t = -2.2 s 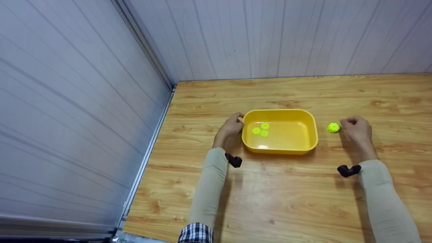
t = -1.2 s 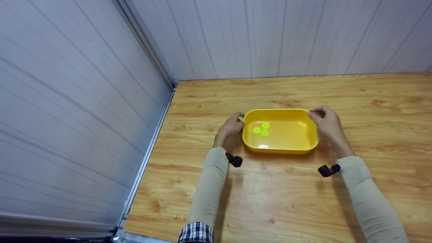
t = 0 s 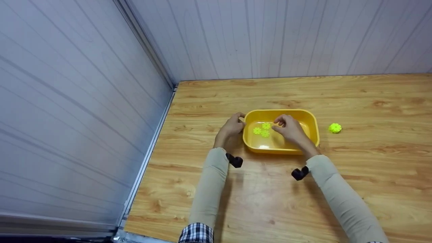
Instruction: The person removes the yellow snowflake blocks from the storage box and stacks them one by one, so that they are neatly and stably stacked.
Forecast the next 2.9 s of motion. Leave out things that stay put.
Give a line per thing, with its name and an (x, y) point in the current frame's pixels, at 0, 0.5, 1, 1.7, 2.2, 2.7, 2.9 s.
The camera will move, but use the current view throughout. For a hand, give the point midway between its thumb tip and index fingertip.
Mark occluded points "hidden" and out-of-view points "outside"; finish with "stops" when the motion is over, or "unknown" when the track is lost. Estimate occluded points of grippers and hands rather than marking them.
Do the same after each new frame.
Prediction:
yellow snowflake block: (265, 134) (265, 134) (264, 134) (264, 136) (265, 135) (271, 128) (274, 123)
right hand: (272, 124) (266, 131) (264, 132) (265, 136) (265, 130) (272, 123) (275, 120)

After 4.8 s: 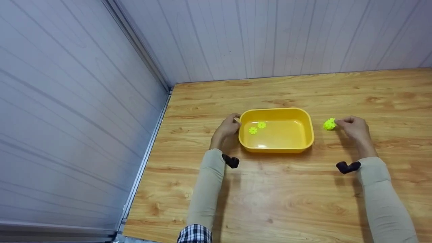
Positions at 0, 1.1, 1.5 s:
right hand: (333, 120) (326, 108) (308, 106)

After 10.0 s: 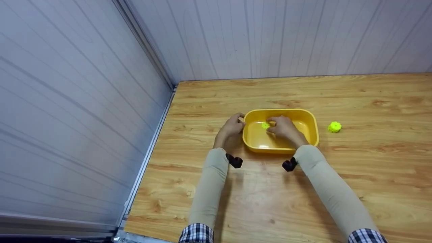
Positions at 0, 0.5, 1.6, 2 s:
yellow snowflake block: (265, 126) (267, 131) (269, 132) (275, 124)
right hand: (264, 124) (267, 130) (268, 127) (275, 121)

